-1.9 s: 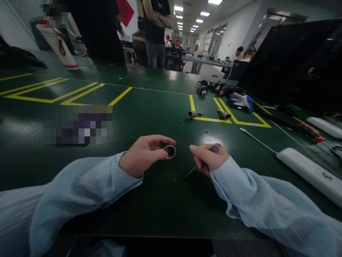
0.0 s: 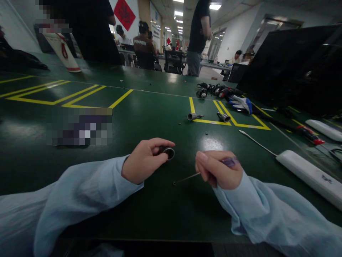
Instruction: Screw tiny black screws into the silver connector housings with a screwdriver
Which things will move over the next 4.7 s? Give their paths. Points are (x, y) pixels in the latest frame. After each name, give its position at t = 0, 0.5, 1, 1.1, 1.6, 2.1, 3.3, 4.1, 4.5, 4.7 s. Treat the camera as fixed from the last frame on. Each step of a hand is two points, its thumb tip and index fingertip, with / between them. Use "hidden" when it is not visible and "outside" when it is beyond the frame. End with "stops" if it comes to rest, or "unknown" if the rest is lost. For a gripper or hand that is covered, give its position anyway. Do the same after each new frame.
purple-handled screwdriver: (207, 170) (201, 170) (208, 155) (207, 162) (202, 175) (201, 179) (188, 157) (194, 156) (200, 155) (198, 163)
silver connector housing: (168, 153) (169, 156) (170, 155) (171, 155) (171, 158) (170, 159) (164, 145) (167, 147) (168, 148) (169, 150)
tiny black screw: (174, 184) (176, 184) (174, 156) (172, 157) hidden hidden (163, 156) (171, 168) (170, 148) hidden
left hand: (171, 156)/(175, 146) (172, 160)/(177, 148) (173, 157)/(173, 146) (174, 157)/(174, 147) (176, 159)/(176, 150) (171, 158)/(174, 154) (167, 147)/(167, 137) (171, 150)/(170, 137) (172, 151)/(170, 139) (174, 152)/(172, 141)
right hand: (196, 154)/(205, 184) (185, 156)/(199, 182) (208, 140)/(206, 163) (204, 148)/(201, 170) (188, 173)/(190, 182) (185, 177)/(186, 186) (179, 149)/(183, 167) (185, 140)/(191, 157) (194, 145)/(192, 162) (186, 159)/(186, 170)

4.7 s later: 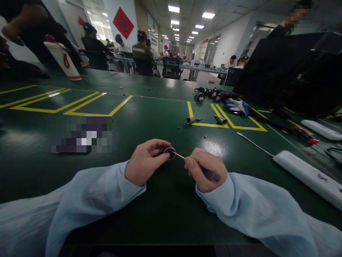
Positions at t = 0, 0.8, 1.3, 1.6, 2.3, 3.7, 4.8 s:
purple-handled screwdriver: (197, 166) (193, 175) (193, 178) (193, 178) (182, 121) (177, 118) (177, 119)
silver connector housing: (169, 153) (169, 154) (169, 156) (168, 156) (157, 117) (161, 116) (160, 116)
left hand: (174, 156)/(172, 145) (172, 154)/(172, 147) (172, 155)/(171, 148) (171, 154)/(171, 149) (159, 121)/(160, 112) (166, 119)/(165, 117) (166, 119)/(164, 117)
right hand: (186, 162)/(186, 172) (179, 171)/(181, 179) (179, 174)/(183, 182) (177, 174)/(181, 182) (183, 115)/(177, 119) (174, 114)/(172, 118) (175, 116)/(173, 118)

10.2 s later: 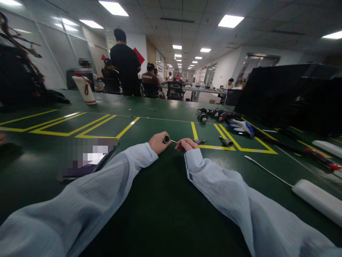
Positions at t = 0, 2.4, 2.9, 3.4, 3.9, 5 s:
silver connector housing: (166, 139) (169, 144) stops
left hand: (171, 142)/(168, 141) (175, 147)/(172, 146) stops

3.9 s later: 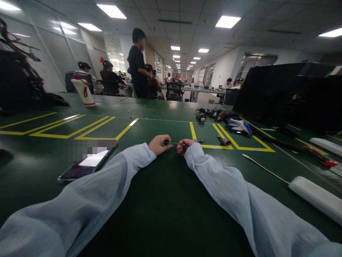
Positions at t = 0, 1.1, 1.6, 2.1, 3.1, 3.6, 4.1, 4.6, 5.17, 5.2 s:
right hand: (178, 137)/(175, 140) (179, 142)/(178, 145) (177, 138)/(175, 142) (181, 142)/(180, 145) (182, 141)/(180, 145) (181, 143)/(179, 147) (178, 140)/(177, 144) (176, 138)/(173, 142) (179, 137)/(177, 138) (180, 137)/(178, 138)

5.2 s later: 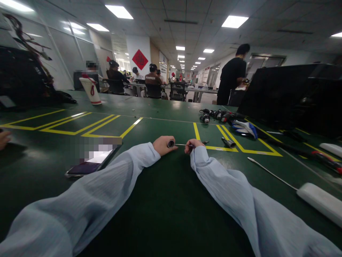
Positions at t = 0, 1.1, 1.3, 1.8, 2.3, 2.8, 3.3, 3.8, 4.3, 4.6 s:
purple-handled screwdriver: (189, 146) (192, 139) (193, 140) (188, 146) (189, 157) (191, 159) (191, 161) (195, 163) (193, 173) (193, 173)
silver connector housing: (171, 143) (164, 137) (164, 137) (169, 144) (175, 153) (176, 154) (178, 156) (172, 161) (172, 161) (172, 165)
left hand: (178, 148)/(173, 146) (177, 147)/(176, 146) (177, 148)/(176, 147) (181, 160)/(180, 156) (187, 178)/(187, 170) (191, 178)/(191, 177) (189, 194)/(190, 177) (180, 168)/(177, 161) (177, 166)/(175, 163) (179, 169)/(177, 166)
right hand: (184, 137)/(182, 138) (195, 135)/(194, 139) (194, 134)/(194, 138) (181, 145)/(181, 144) (183, 153)/(179, 156) (185, 152)/(183, 157) (183, 157)/(181, 159) (195, 160)/(193, 166) (188, 170)/(187, 178) (189, 169)/(188, 176)

